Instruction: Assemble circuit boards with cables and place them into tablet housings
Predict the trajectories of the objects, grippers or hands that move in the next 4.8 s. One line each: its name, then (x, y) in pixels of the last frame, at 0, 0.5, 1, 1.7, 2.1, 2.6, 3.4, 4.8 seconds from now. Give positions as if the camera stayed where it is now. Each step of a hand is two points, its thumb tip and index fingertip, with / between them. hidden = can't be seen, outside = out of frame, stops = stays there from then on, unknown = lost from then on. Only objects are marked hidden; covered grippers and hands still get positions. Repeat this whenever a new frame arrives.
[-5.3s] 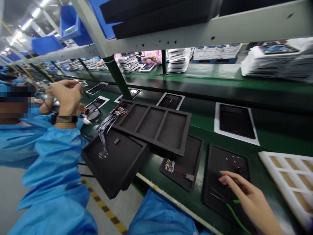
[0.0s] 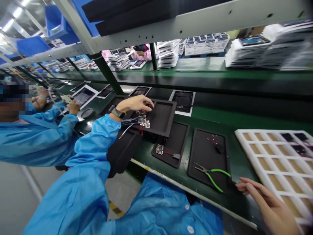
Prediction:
bunch of circuit boards with cables: (143, 120) (154, 121) (152, 117) (153, 117) (151, 115) (154, 111) (154, 114) (153, 115)
left hand: (152, 111)/(153, 109) (162, 115)/(167, 104) (140, 120)/(144, 105) (141, 114)/(147, 110) (143, 109)/(147, 109) (145, 105)/(151, 105) (155, 108)/(156, 109) (169, 99)/(170, 101)
right hand: (245, 185)/(241, 181) (252, 194)/(247, 189) (207, 148)/(203, 144) (162, 116)/(159, 108) (162, 115)/(160, 109) (165, 116)/(165, 109) (168, 112)/(167, 112) (174, 108)/(177, 111)

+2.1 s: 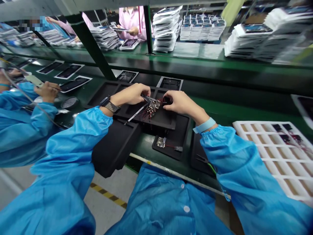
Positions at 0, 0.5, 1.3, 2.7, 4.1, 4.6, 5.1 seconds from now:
left hand: (143, 100)/(148, 99) (144, 95)/(151, 95) (157, 98)/(158, 100) (173, 88)/(173, 90) (286, 133)/(280, 133) outside (280, 119)/(276, 114)
right hand: (165, 107)/(163, 99) (168, 108)/(167, 100) (172, 104)/(171, 103) (179, 99)/(183, 102) (303, 160)/(289, 157) (253, 187)/(248, 182) (261, 188)/(256, 182)

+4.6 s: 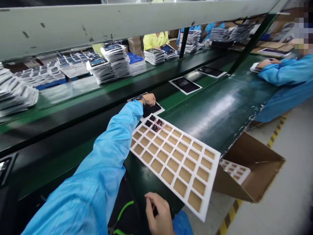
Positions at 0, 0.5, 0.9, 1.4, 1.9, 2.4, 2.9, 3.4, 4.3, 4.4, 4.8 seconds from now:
left hand: (156, 107)/(154, 107) (146, 111)/(143, 108) (146, 114)/(144, 113) (99, 124)/(99, 120) outside outside outside outside outside outside outside
right hand: (148, 201)/(143, 199) (149, 198)/(144, 197) (148, 198)/(143, 198) (147, 194)/(147, 190) outside outside outside outside outside outside outside

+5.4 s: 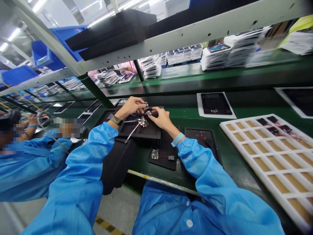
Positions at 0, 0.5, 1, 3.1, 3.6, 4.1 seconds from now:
small circuit board with cables: (146, 105) (142, 101) (167, 110) (274, 111) (254, 110) (254, 110)
left hand: (149, 105)/(145, 106) (145, 102)/(142, 102) (180, 110)/(178, 109) (292, 111)/(294, 112) (252, 104)/(248, 103) (175, 158)/(176, 157)
right hand: (151, 117)/(151, 110) (151, 119)/(150, 118) (184, 130)/(185, 120) unknown

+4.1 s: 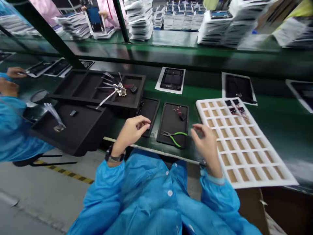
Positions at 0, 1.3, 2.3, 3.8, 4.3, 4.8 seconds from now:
black foam tray with four compartments: (98, 87) (94, 87) hidden (114, 71) (117, 84) (115, 89)
panel of circuit boards with ribbon cables: hidden hidden (104, 86) (63, 90) outside (86, 127)
left hand: (149, 125)/(151, 124) (113, 98)/(114, 105) (88, 82)/(86, 80) (30, 90)/(19, 84) outside (57, 126)/(51, 120)
right hand: (192, 129)/(193, 126) (128, 92)/(132, 95) unknown

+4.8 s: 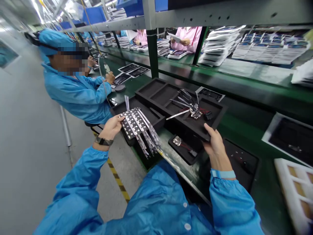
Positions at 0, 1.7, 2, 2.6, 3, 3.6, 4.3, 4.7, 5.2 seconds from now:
black foam tray with four compartments: (179, 106) (168, 103) stops
panel of circuit boards with ribbon cables: (136, 124) (137, 123) (138, 120) (142, 120) (142, 121) stops
left hand: (125, 117)/(124, 111) (133, 109)/(128, 109) (129, 106)/(125, 107) (125, 109)/(122, 104) (136, 110)/(136, 108) (134, 111)/(133, 108) (139, 110)/(137, 107) (161, 140)/(163, 136) (193, 163)/(200, 158)
right hand: (202, 123)/(205, 123) (139, 120)/(145, 117) (139, 117)/(142, 116) (143, 118)/(146, 116) (145, 118)/(146, 117) (192, 133)/(186, 133) (191, 154)/(193, 152) (195, 154)/(194, 151) (196, 155)/(194, 154)

